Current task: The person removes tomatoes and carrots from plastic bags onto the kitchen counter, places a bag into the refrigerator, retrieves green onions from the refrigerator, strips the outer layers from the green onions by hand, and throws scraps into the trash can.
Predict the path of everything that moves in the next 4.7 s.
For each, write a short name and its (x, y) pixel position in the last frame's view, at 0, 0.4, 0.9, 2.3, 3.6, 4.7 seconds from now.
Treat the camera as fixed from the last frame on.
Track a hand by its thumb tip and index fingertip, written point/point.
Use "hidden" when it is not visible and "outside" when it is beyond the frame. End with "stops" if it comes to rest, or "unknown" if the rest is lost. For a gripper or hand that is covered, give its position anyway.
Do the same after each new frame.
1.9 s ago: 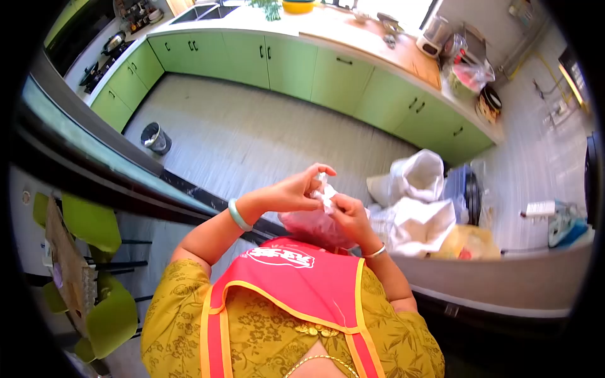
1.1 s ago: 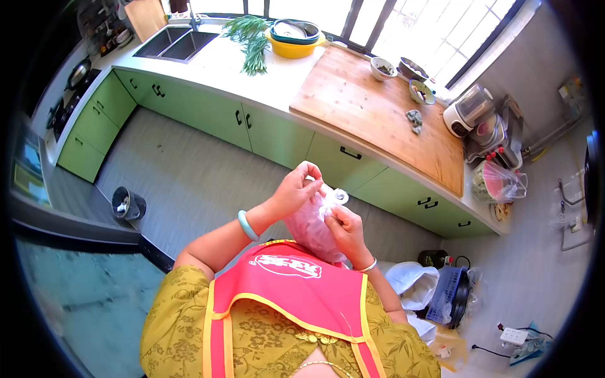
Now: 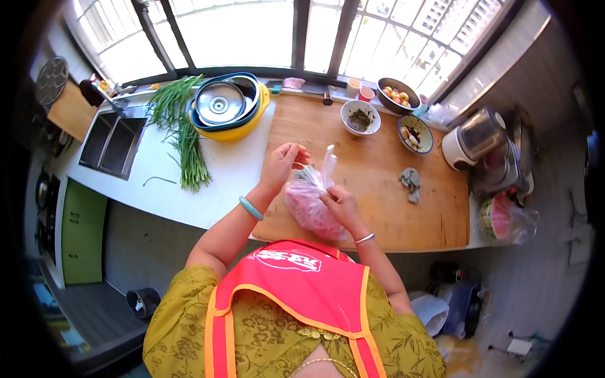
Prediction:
clear plastic bag of tomatoes and vegetables: (314, 203) (311, 210) (302, 205) (301, 199) (302, 198) (312, 205)
small plastic bag of carrots: hidden hidden hidden (298, 209) (391, 187) (374, 195)
left hand: (301, 149)/(305, 154) (314, 192)/(318, 189) (293, 179)/(289, 177) (253, 189)/(263, 162) (269, 189)/(279, 159) (268, 190)/(282, 165)
right hand: (323, 197)/(326, 198) (322, 204)/(325, 202) (319, 219)/(323, 215) (315, 217)/(315, 207) (410, 179)/(415, 180) (329, 194)/(331, 191)

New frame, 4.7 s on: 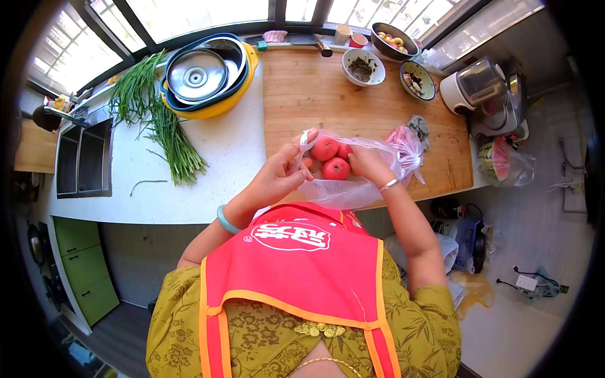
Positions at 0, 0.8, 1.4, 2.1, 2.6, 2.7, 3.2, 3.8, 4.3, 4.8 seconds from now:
clear plastic bag of tomatoes and vegetables: (345, 175) (341, 172) (332, 166) (325, 159) (317, 162) (318, 166) (335, 160) (328, 164) (327, 162) (323, 160)
large red tomato with green stem scar: (336, 170) (336, 170) (331, 170) (329, 161) (341, 134) (331, 137) (286, 136) (266, 132) (268, 128) (261, 139)
pale red tomato: (324, 148) (324, 148) (324, 148) (324, 148) (324, 148) (324, 148) (321, 141) (334, 145) (335, 155) (333, 151)
left hand: (305, 174)/(314, 139) (303, 174)/(311, 140) (293, 164)/(293, 126) (281, 147)/(277, 114) (289, 147)/(276, 112) (299, 165)/(292, 123) (304, 159)/(287, 130) (276, 149)/(271, 128) (276, 144)/(275, 124) (261, 161)/(263, 131)
right hand: (352, 155)/(352, 152) (355, 158)/(348, 155) (326, 181)/(335, 150) (323, 177)/(327, 158) (363, 128)/(334, 147) (356, 130)/(325, 149) (326, 156)/(328, 141) (338, 134)/(329, 131) (336, 161)/(329, 142) (318, 162)/(320, 147)

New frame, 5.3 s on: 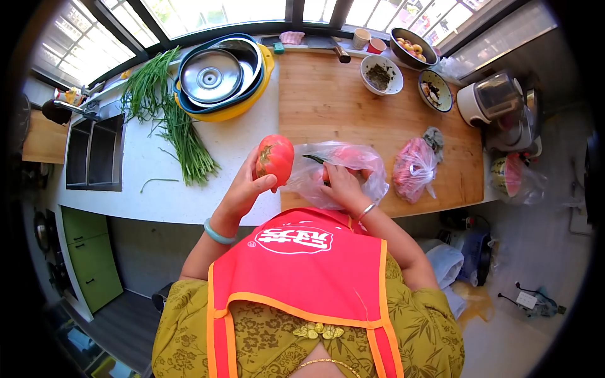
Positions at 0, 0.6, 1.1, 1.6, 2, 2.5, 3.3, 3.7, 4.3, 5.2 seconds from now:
clear plastic bag of tomatoes and vegetables: (338, 174) (331, 176) (321, 182) (331, 166) (338, 165) (334, 176) stops
small plastic bag of carrots: (415, 170) (415, 170) (415, 170) (415, 170) (415, 170) (414, 168) (421, 172) (422, 173) stops
large red tomato with green stem scar: (274, 161) (268, 154) (239, 162) (234, 174) (234, 153) (234, 153) (240, 153) stops
round red tomato: hidden (350, 203) (346, 165) (259, 183) (264, 162) (258, 170) stops
left hand: (276, 180)/(278, 145) (250, 155)/(281, 148) (241, 168)/(239, 152) (249, 180)/(226, 169) (245, 160)/(233, 150) (239, 171)/(222, 154) (381, 181)/(391, 169) (416, 202)/(414, 194) (435, 208)/(438, 203) (431, 204)/(439, 199)
right hand: (324, 185)/(327, 166) (344, 213)/(346, 200) (362, 172)/(348, 143) (262, 191)/(253, 177) (269, 171)/(269, 163) (436, 165)/(436, 162) (423, 192)/(424, 194) (428, 204)/(426, 202) (430, 167)/(426, 160) (425, 168)/(423, 167)

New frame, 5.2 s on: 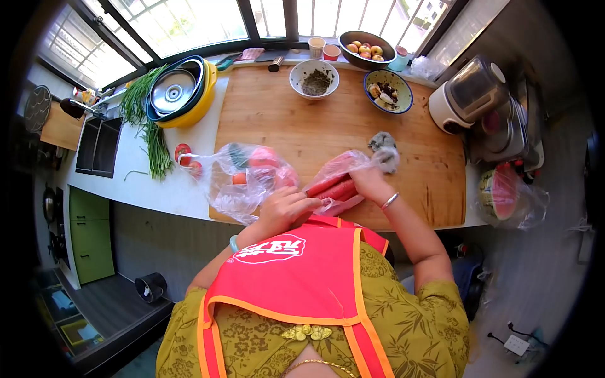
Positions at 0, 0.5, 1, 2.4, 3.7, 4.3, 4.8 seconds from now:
short carrot: (327, 185) (329, 173) (322, 183) (284, 182) (267, 187) (287, 188) (277, 194)
long carrot: hidden hidden hidden (343, 178) (344, 164) (355, 163) (317, 176)
left hand: (311, 210)/(317, 203) (304, 196)/(310, 188) (319, 199)/(315, 176) (273, 178)/(294, 172) (257, 178)/(280, 172) (294, 193)/(299, 180) (298, 197)/(296, 190)
right hand: (355, 175)/(355, 176) (361, 158)/(357, 153) (333, 183)/(329, 157) (339, 164)/(335, 168) (353, 162)/(341, 150) (357, 158)/(348, 146) (317, 185)/(306, 163)

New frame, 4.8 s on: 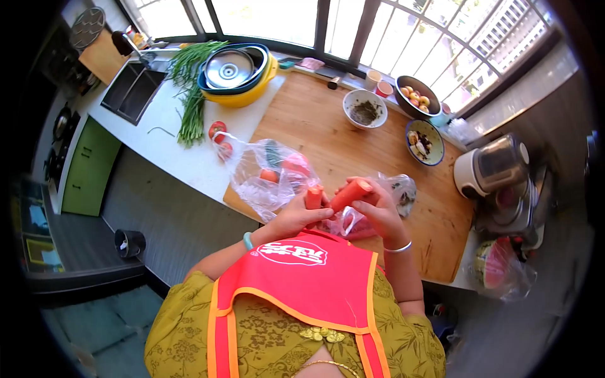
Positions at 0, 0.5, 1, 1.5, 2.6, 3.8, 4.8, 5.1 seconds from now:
small plastic bag of carrots: (361, 215) (361, 215) (361, 215) (361, 215) (364, 209) (368, 205) (366, 195) (372, 187)
short carrot: (313, 200) (314, 207) (212, 126) (222, 126) hidden hidden hidden hidden
long carrot: (348, 197) (340, 197) (228, 113) (235, 113) (248, 134) stops
left hand: (332, 209)/(330, 203) (331, 204)/(337, 202) (222, 119)/(223, 119) (252, 113)/(248, 111) (323, 205)/(336, 203) (340, 222)/(342, 217) (344, 191)/(358, 172) (341, 171)/(353, 162)
right hand: (354, 204)/(349, 182) (355, 196)/(347, 179) (370, 199)/(362, 189) (410, 205)/(411, 194) (417, 186)/(414, 189) (429, 188)/(426, 191) (422, 178)/(419, 180) (427, 167)/(425, 169)

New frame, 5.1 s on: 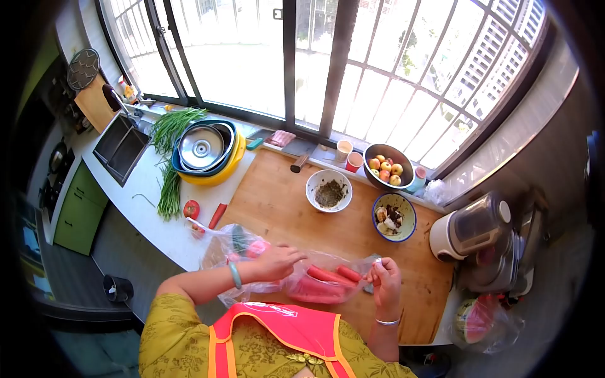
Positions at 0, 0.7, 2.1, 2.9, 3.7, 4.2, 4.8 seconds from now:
small plastic bag of carrots: (326, 279) (325, 249) (335, 252) (324, 296) (319, 292) (325, 310) (332, 308)
left hand: (294, 266)/(305, 257) (335, 256)/(348, 250) (338, 254)/(338, 254) (331, 286)/(332, 283) (292, 283)/(288, 288) (332, 294)/(330, 291) (331, 283)/(328, 282)
right hand: (379, 263)/(376, 265) (350, 261)/(351, 263) (348, 235)/(345, 232) (339, 283)/(336, 279) (364, 293)/(363, 295) (339, 304)/(338, 299) (365, 282)/(359, 281)

